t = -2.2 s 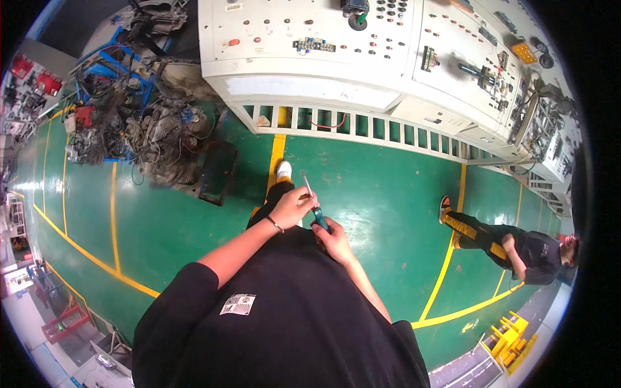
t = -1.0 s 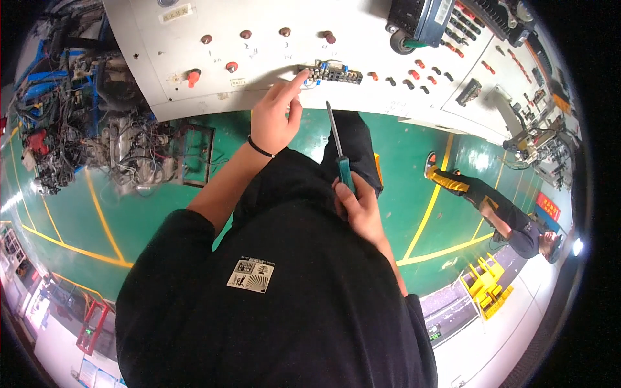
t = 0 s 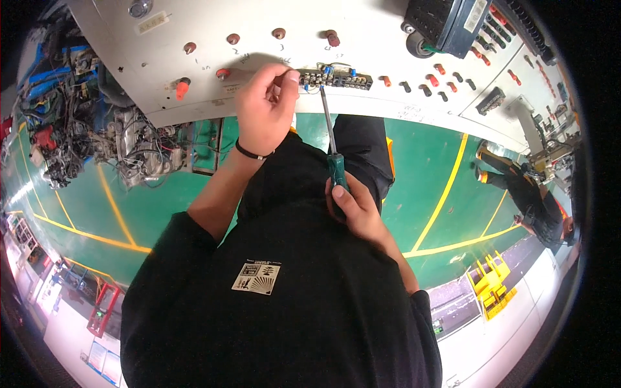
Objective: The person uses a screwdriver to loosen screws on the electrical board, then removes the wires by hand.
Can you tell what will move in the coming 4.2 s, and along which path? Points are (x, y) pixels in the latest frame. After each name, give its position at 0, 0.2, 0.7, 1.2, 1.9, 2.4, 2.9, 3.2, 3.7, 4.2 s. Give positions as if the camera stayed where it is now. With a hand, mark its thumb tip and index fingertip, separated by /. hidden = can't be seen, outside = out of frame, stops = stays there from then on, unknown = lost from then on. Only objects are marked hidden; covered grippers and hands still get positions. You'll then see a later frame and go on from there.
green-handled screwdriver: (335, 156) (329, 155) (325, 150) (324, 151) (325, 150) (325, 166) (308, 169) (284, 165) (290, 167) (305, 167)
left hand: (295, 78)/(296, 77) (302, 102)/(314, 111) (313, 114)/(326, 130) (315, 114)/(325, 134) (312, 110)/(331, 119) (296, 95)/(321, 98) (292, 105)/(300, 107) (236, 112)/(249, 114) (241, 113)/(250, 111) (258, 99)/(277, 101)
right hand: (333, 189)/(326, 191) (331, 187)/(324, 190) (325, 181)/(318, 186) (325, 184)/(317, 188) (324, 182)/(317, 184) (325, 201)/(321, 202) (320, 195)/(314, 190) (299, 188)/(300, 190) (301, 189)/(297, 195) (324, 196)/(310, 203)

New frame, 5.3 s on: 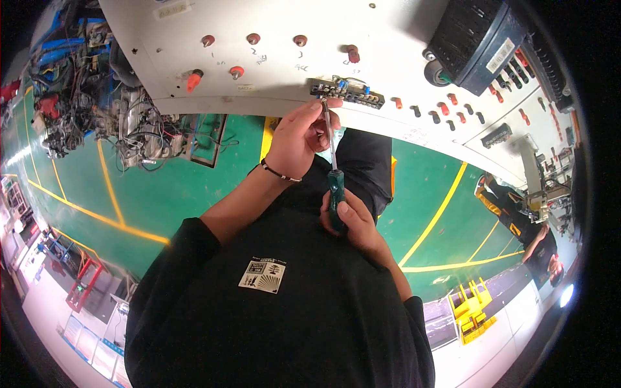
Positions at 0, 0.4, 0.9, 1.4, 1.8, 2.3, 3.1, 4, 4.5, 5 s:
green-handled screwdriver: (336, 172) (333, 171) (329, 173) (328, 177) (327, 173) (325, 170) (324, 166) stops
left hand: (314, 103)/(338, 105) (312, 99)/(334, 104) (309, 97)/(329, 111) (314, 100)/(325, 105) (314, 102)/(324, 104) (315, 99)/(325, 103) (315, 89)/(325, 103) (315, 89)/(323, 113) stops
right hand: (341, 203)/(326, 207) (336, 203)/(324, 205) (328, 207)/(322, 206) (324, 212)/(319, 210) (320, 208)/(318, 207) (312, 205)/(326, 198) (309, 203)/(328, 198) (313, 202)/(329, 200) (315, 202)/(326, 203) (318, 200)/(321, 203)

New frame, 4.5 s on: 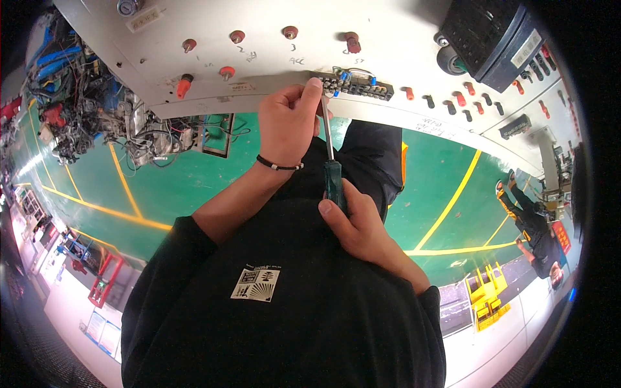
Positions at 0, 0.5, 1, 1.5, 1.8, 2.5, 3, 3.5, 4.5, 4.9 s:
green-handled screwdriver: (332, 162) (333, 162) (338, 160) (336, 159) (343, 158) (354, 152) (359, 151) (370, 144) (394, 150) (407, 152)
left hand: (316, 80)/(326, 105) (315, 78)/(327, 102) (337, 107)/(341, 125) (330, 104)/(343, 122) (329, 104)/(346, 117) (330, 96)/(350, 108) (320, 97)/(321, 81) (335, 91)/(338, 78) (336, 82)/(333, 76) (338, 92)/(336, 85)
right hand: (321, 204)/(334, 202) (324, 202)/(329, 203) (330, 199)/(327, 205) (328, 200)/(330, 196) (338, 203)/(356, 175) (350, 192)/(377, 179) (356, 188)/(381, 169) (378, 173)/(394, 162) (406, 186)/(415, 169) (419, 191)/(426, 173)

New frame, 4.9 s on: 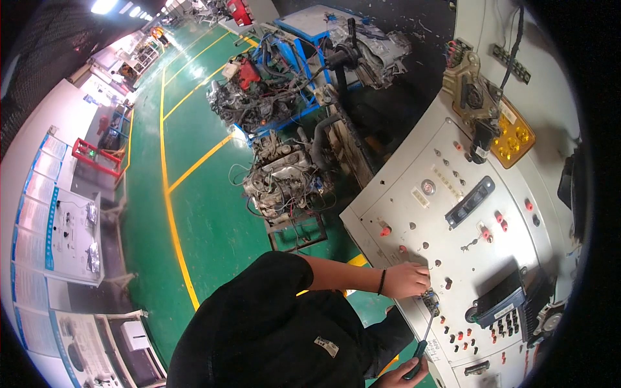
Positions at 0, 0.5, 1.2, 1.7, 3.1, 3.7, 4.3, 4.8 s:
green-handled screwdriver: (423, 341) (424, 342) (381, 326) (365, 352) (369, 376) (376, 350) (388, 334) (388, 332)
left hand: (416, 296)/(418, 293) (417, 289)/(419, 287) (367, 272)/(374, 272) (344, 299)/(350, 299) (380, 324)/(386, 326) (405, 305)/(408, 311) (410, 292)/(415, 301) (412, 290)/(416, 303)
right hand: (417, 360)/(420, 359) (420, 362)/(421, 359) (386, 348)/(381, 351) (368, 377)/(374, 355) outside/(369, 384) (343, 365)/(367, 365) (354, 356)/(370, 342) (346, 359)/(360, 345)

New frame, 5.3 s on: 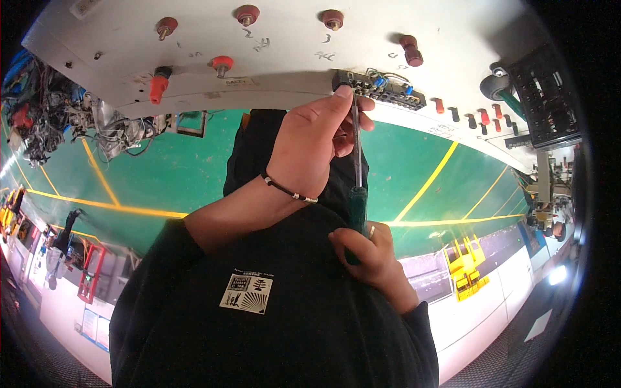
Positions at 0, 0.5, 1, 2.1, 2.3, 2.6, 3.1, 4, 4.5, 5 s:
green-handled screwdriver: (359, 189) (360, 188) (361, 187) (379, 177) (375, 179) (380, 176) (383, 176) (381, 179) (385, 185) (383, 198)
left hand: (344, 89)/(371, 110) (344, 88)/(371, 108) (342, 87)/(369, 106) (375, 133)/(393, 154) (373, 136)/(395, 152) (380, 139)/(390, 152) (381, 138)/(395, 153) (378, 141)/(390, 153) (328, 100)/(356, 115) (333, 94)/(354, 106)
right hand: (337, 238)/(340, 235) (340, 238)/(341, 234) (339, 239)/(342, 236) (362, 224)/(392, 212) (362, 220)/(391, 200) (370, 216)/(392, 198) (382, 212)/(402, 196) (388, 218)/(399, 200) (397, 227)/(405, 206) (398, 242)/(401, 219)

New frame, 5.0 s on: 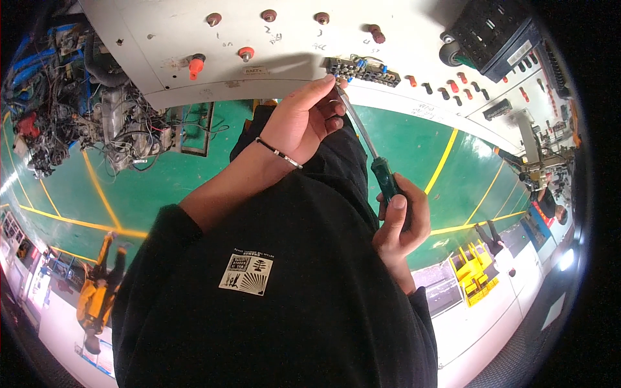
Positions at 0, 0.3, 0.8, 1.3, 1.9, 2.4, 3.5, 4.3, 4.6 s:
green-handled screwdriver: (378, 160) (380, 159) (379, 160) (372, 156) (376, 159) (372, 160) (373, 161) (361, 157) (362, 157)
right hand: (399, 195)/(398, 179) (401, 194)/(399, 178) (398, 194)/(398, 179) (378, 194)/(390, 170) (400, 185)/(382, 171) (395, 188)/(379, 172) (398, 183)/(372, 177) (368, 189)/(361, 174) (366, 191)/(364, 175)

